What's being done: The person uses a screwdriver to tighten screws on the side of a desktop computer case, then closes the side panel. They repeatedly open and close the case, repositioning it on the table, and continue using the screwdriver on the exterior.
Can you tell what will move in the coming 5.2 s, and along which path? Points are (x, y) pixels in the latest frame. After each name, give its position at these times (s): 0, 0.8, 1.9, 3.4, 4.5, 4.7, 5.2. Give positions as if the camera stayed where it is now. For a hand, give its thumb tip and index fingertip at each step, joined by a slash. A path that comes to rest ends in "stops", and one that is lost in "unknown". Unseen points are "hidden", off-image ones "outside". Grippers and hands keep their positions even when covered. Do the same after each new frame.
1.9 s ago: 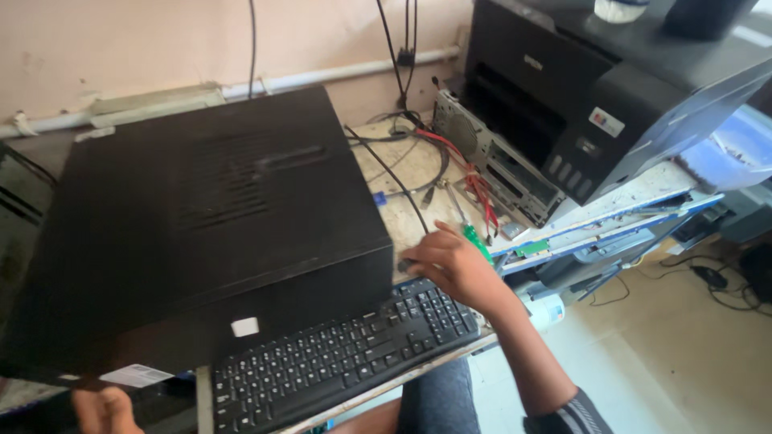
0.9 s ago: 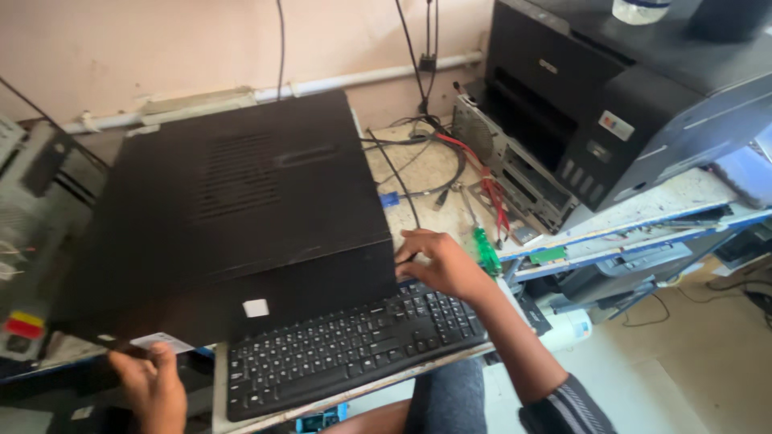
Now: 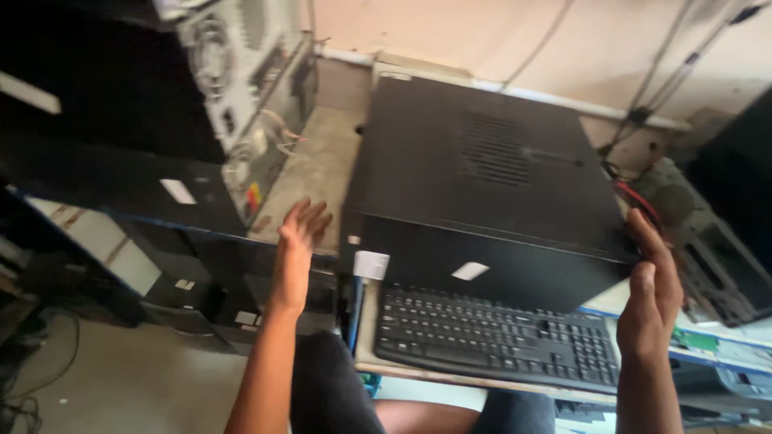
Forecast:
black desktop computer case: (482, 193) (475, 190) (470, 206) (497, 101) (488, 90) stops
black case front bezel: (358, 175) (370, 168) (349, 181) (376, 79) (373, 88) stops
left hand: (285, 232)/(304, 201) (337, 199)/(345, 182) (361, 288)/(339, 251) (411, 86)/(368, 32) (390, 18)/outside (384, 20)/outside (384, 22)/outside
right hand: (646, 268)/(638, 234) (616, 248)/(619, 221) (556, 331)/(586, 318) (644, 85)/(675, 63) (608, 59)/(663, 13) (615, 46)/(654, 12) (643, 6)/(659, 22)

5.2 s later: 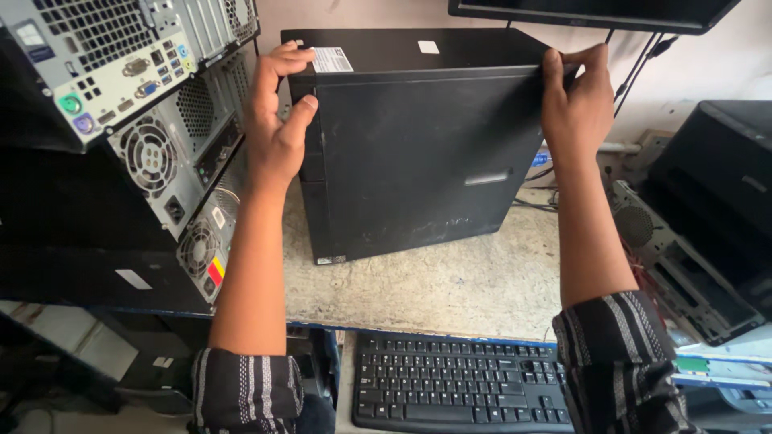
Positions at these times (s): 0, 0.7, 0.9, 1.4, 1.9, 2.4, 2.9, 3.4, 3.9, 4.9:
black desktop computer case: (420, 142) (444, 142) (452, 144) (452, 146) (456, 159) (462, 157) (456, 158) (475, 181) (452, 231) (444, 256)
black case front bezel: (310, 157) (312, 155) (318, 161) (313, 165) (303, 166) (301, 162) (303, 155) (306, 183) (272, 224) (310, 198)
left hand: (310, 101)/(302, 72) (317, 179)/(304, 162) (328, 185)/(308, 167) (326, 204)/(310, 185) (314, 233)/(321, 210) (318, 237)/(324, 208) (340, 236)/(324, 188) (340, 288)/(290, 214) (308, 327)/(263, 255) (310, 347)/(294, 313)
right hand: (552, 55)/(571, 66) (603, 130)/(625, 131) (604, 136)/(627, 138) (618, 150)/(642, 151) (608, 192)/(645, 196) (614, 195)/(651, 193) (607, 181)/(642, 185) (623, 249)/(685, 219) (607, 309)/(653, 290) (556, 379)/(577, 357)

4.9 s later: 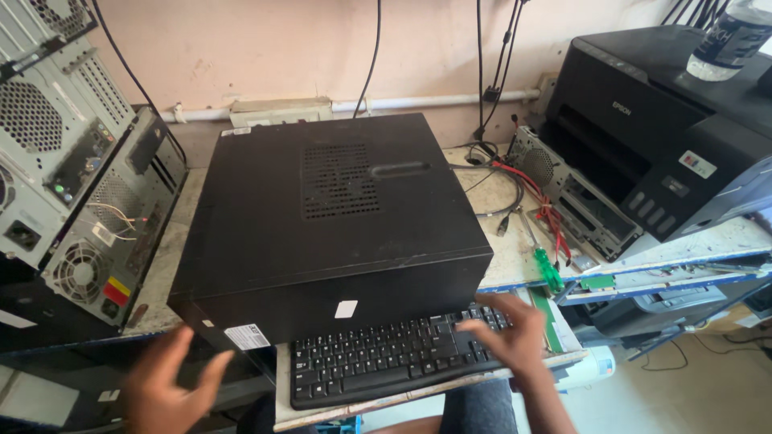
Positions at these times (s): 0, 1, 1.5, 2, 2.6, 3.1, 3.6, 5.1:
vented case side panel: (328, 193) (338, 203) (340, 201) (339, 194) (375, 173) (267, 100) (99, 153) (40, 195)
left hand: (215, 353)/(191, 324) (478, 178)/(431, 182) (483, 175)/(432, 181) (488, 168)/(448, 178) (363, 151)/(349, 127) (201, 238)/(176, 195) (118, 262)/(122, 259) (133, 265)/(124, 227)
right hand: (462, 325)/(480, 300) (446, 193)/(464, 216) (443, 184)/(453, 215) (436, 191)/(451, 204) (479, 147)/(465, 154) (356, 4)/(320, 20) (218, 191)/(226, 135) (237, 148)/(242, 148)

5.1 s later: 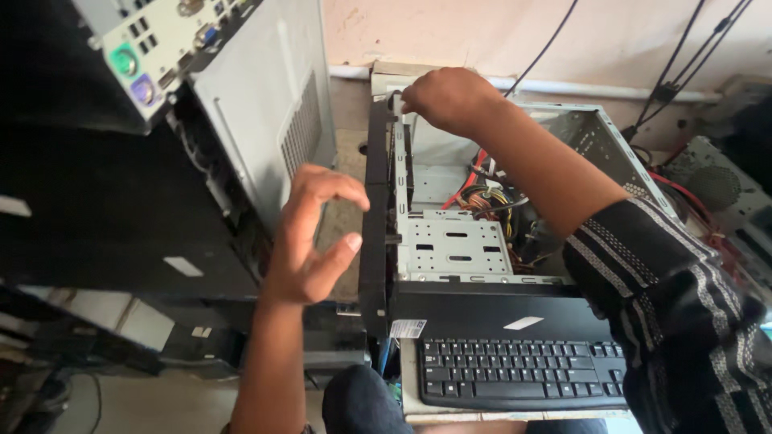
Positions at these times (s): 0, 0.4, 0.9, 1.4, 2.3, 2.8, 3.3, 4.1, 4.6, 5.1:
black desktop computer case: (513, 229) (513, 229) (532, 221) (528, 233) (524, 220) (524, 217) (521, 222) (521, 228) (525, 228) (530, 225)
vented case side panel: (275, 127) (275, 127) (275, 127) (275, 127) (332, 130) (290, 172) (290, 172) (290, 172) (281, 148) (284, 162)
black case front bezel: (376, 217) (376, 217) (381, 223) (378, 266) (381, 223) (381, 223) (376, 233) (385, 228) (379, 236) (375, 235)
left hand: (356, 240)/(355, 195) (365, 313)/(341, 257) (363, 295)/(360, 275) (402, 302)/(361, 252) (308, 240)/(314, 239) (361, 319)/(360, 314) (340, 294)/(355, 269) (421, 238)/(373, 146) (351, 162)/(328, 99) (389, 240)/(340, 196)
right hand: (411, 107)/(411, 107) (412, 133)/(434, 120) (524, 272)/(552, 289) (512, 257)/(547, 287) (513, 252)/(546, 284) (516, 247)/(548, 281) (520, 243)/(549, 267) (526, 248)/(554, 280) (530, 246)/(561, 285) (529, 243)/(556, 277)

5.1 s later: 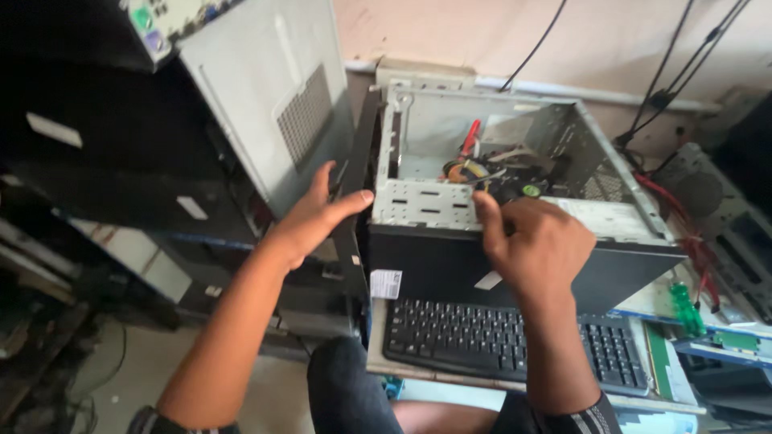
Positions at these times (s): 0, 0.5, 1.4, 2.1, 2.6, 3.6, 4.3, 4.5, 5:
black desktop computer case: (507, 203) (510, 204) (510, 202) (512, 191) (513, 191) (508, 189) (504, 176) (517, 189) (517, 189)
black case front bezel: (356, 193) (352, 196) (351, 197) (343, 197) (335, 200) (341, 192) (348, 186) (348, 187) (382, 197)
left hand: (365, 194)/(331, 164) (356, 192)/(353, 172) (333, 201)/(375, 220) (325, 202)/(369, 218) (311, 213)/(354, 224) (316, 214)/(356, 217) (335, 213)/(350, 222) (334, 214)/(346, 221) (363, 295)/(374, 290)
right hand: (479, 195)/(506, 229) (481, 187)/(507, 217) (484, 191)/(503, 214) (486, 187)/(512, 220) (502, 190)/(523, 214) (517, 197)/(529, 210) (512, 192)/(520, 215) (445, 210)/(471, 213) (344, 252)/(364, 236)

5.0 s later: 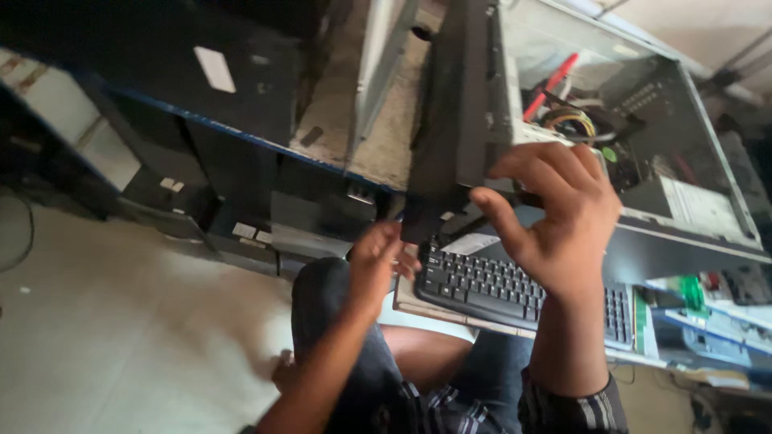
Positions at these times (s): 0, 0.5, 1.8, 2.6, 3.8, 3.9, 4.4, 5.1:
black case front bezel: (452, 121) (463, 125) (452, 143) (457, 138) (448, 124) (450, 124) (449, 123) (462, 109)
left hand: (402, 229)/(408, 224) (429, 231)/(436, 240) (432, 263)/(437, 247) (446, 273)/(442, 242) (422, 238)/(440, 232) (426, 236)/(444, 227) (430, 246)/(455, 233) (434, 240)/(440, 241)
right hand: (467, 186)/(499, 173) (486, 189)/(514, 183) (479, 196)/(509, 203) (481, 193)/(513, 194) (456, 185)/(504, 184) (454, 183)/(504, 183) (459, 191)/(536, 116) (482, 192)/(542, 97)

